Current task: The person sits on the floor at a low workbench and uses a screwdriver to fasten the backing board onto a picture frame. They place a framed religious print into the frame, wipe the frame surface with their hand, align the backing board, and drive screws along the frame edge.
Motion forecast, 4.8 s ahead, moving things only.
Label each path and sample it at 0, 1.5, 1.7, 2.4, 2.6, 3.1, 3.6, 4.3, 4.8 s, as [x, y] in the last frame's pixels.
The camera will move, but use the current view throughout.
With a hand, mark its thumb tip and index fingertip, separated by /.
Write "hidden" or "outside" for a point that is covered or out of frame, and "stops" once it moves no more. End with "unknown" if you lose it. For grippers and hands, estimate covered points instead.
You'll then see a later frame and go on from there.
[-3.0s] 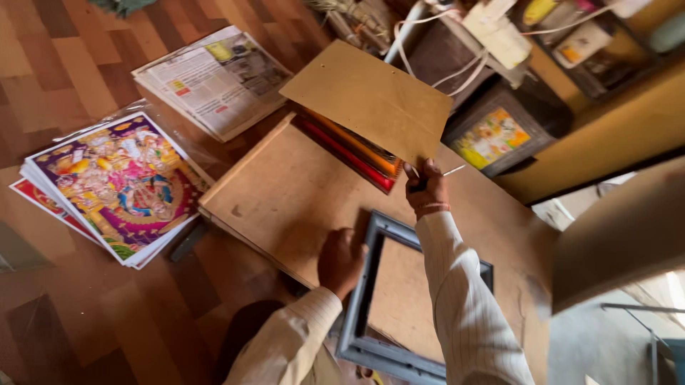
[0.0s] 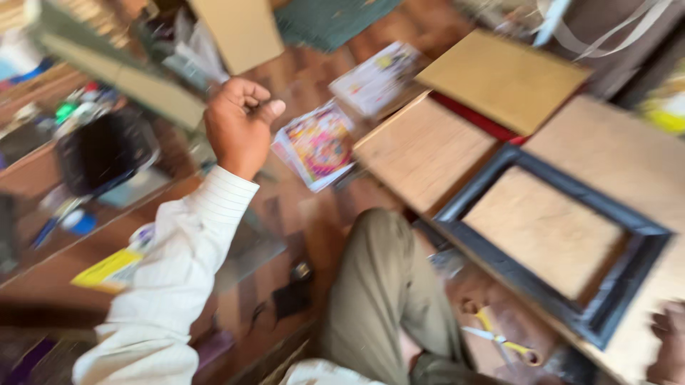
left hand: [281, 105]/[267, 99] [477, 217]/[485, 205] [474, 220]/[481, 207] [473, 218]/[467, 184] [477, 226]/[468, 189] [477, 225]/[468, 189] [480, 227]/[471, 192] [486, 223]/[480, 186] [488, 223]/[480, 187]

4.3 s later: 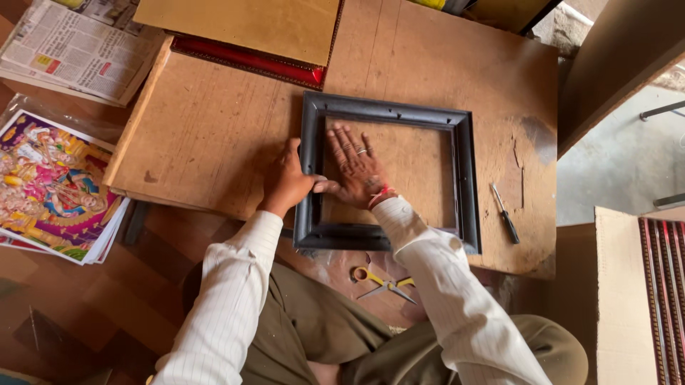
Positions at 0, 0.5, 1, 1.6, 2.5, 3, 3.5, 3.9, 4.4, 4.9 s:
right hand: [315, 191]/[335, 131] [408, 150]/[454, 124] [371, 167]/[408, 122] [320, 190]/[337, 125] [301, 206]/[340, 153] [394, 196]/[438, 159] [395, 191]/[437, 150] [311, 201]/[336, 143] [385, 163]/[430, 124] [395, 162]/[436, 123]

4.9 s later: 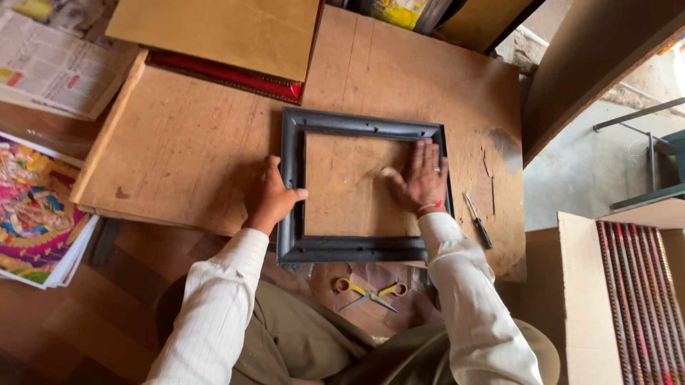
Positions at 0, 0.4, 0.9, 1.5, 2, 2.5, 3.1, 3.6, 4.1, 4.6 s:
left hand: [305, 192]/[277, 158] [305, 193]/[276, 158] [305, 194]/[276, 158] [306, 194]/[277, 159] [307, 193]/[277, 158] [307, 194]/[277, 158] [304, 193]/[276, 160] [304, 192]/[276, 160] [304, 189]/[275, 154] [293, 203]/[278, 173]
right hand: [373, 174]/[410, 136] [373, 173]/[407, 143] [375, 173]/[409, 146] [373, 173]/[407, 144] [368, 171]/[407, 142] [333, 186]/[354, 138] [302, 223]/[325, 170] [361, 183]/[399, 150] [292, 294]/[312, 224] [438, 242]/[449, 228]

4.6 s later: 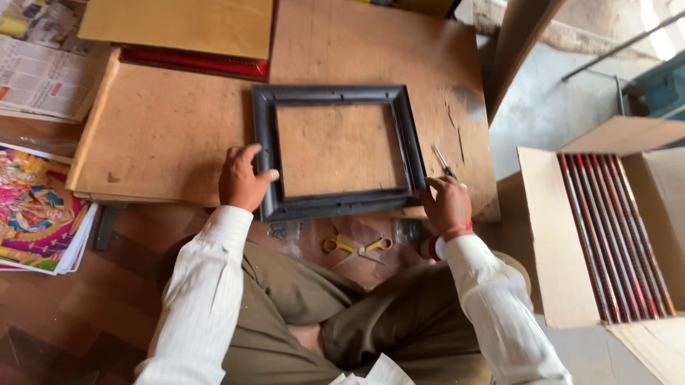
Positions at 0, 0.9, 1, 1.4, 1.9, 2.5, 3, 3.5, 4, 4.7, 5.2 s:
colourful religious print with white back: [34, 205] [34, 205] [34, 205] [34, 205] [0, 199] outside outside [570, 74] [604, 47] [342, 124] [335, 143]
left hand: [275, 172]/[257, 145] [282, 175]/[275, 161] [276, 171]/[264, 158] [86, 245]/[41, 231] [52, 240]/[54, 236] outside outside [587, 9]/[587, 5] [592, 9]/[588, 1] [279, 150]/[272, 149] [264, 158]/[245, 143]
right hand: [413, 191]/[422, 178] [404, 184]/[420, 182] [407, 175]/[420, 171] [414, 164]/[425, 164] [420, 164]/[431, 163] [424, 174]/[432, 169] [427, 157]/[439, 166] [525, 113]/[533, 109] [506, 125]/[496, 124] [401, 159]/[405, 150] [401, 172]/[414, 163]

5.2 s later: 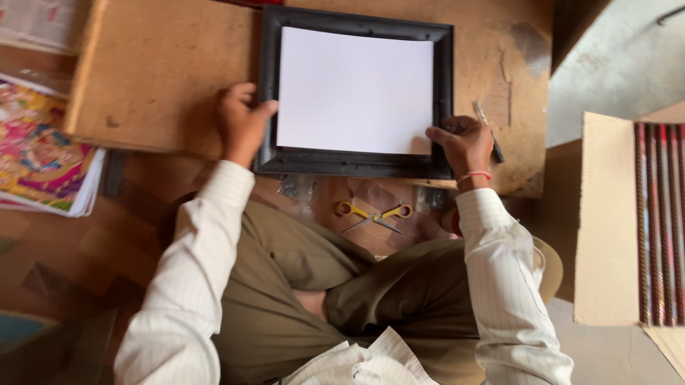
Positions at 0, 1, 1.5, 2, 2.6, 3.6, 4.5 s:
picture frame with black back and red-gold front: [355, 93] [358, 94] [361, 92] [359, 93] [357, 93] [351, 88] [286, 67]
colourful religious print with white back: [355, 92] [358, 94] [362, 92] [361, 92] [354, 95] [360, 91] [336, 93]
left hand: [275, 105]/[254, 87] [287, 110]/[256, 73] [291, 109]/[257, 77] [287, 108]/[257, 77] [280, 112]/[250, 82] [293, 106]/[262, 73] [303, 104]/[271, 76]
right hand: [430, 131]/[447, 121] [422, 134]/[456, 112] [425, 133]/[455, 113] [425, 134]/[453, 114] [418, 134]/[455, 116] [437, 117]/[470, 96] outside

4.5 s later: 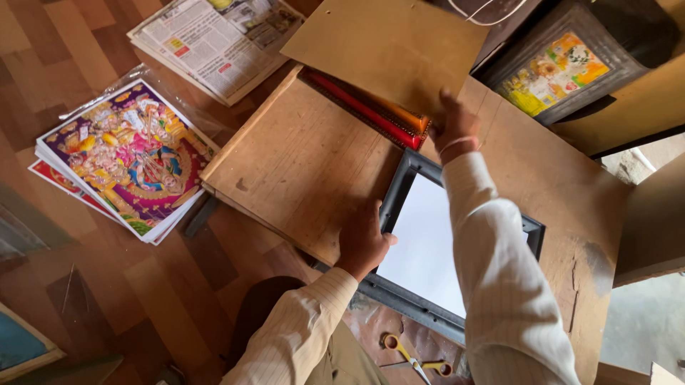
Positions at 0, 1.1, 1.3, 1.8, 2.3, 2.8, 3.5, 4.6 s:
picture frame with black back and red-gold front: [444, 246] [464, 321] [464, 321] [464, 321] [464, 321] [475, 289] [487, 284] outside
brown backing board: [385, 48] [529, 236] [508, 262] [482, 255] [470, 251] [450, 246] [440, 248] hidden
colourful religious print with white back: [430, 244] [430, 244] hidden hidden hidden hidden hidden outside
left hand: [395, 237]/[377, 201] [361, 190]/[364, 196] [371, 193]/[366, 204] [377, 203]/[376, 200] [382, 220]/[376, 202] [379, 222]/[378, 207] [392, 222]/[368, 194] [382, 303]/[374, 292]
right hand: [441, 82]/[442, 91] [667, 361]/[645, 317] [634, 371]/[622, 332] [580, 344]/[577, 316] [559, 339]/[557, 312] [518, 327]/[513, 330] [502, 283]/[520, 283] outside

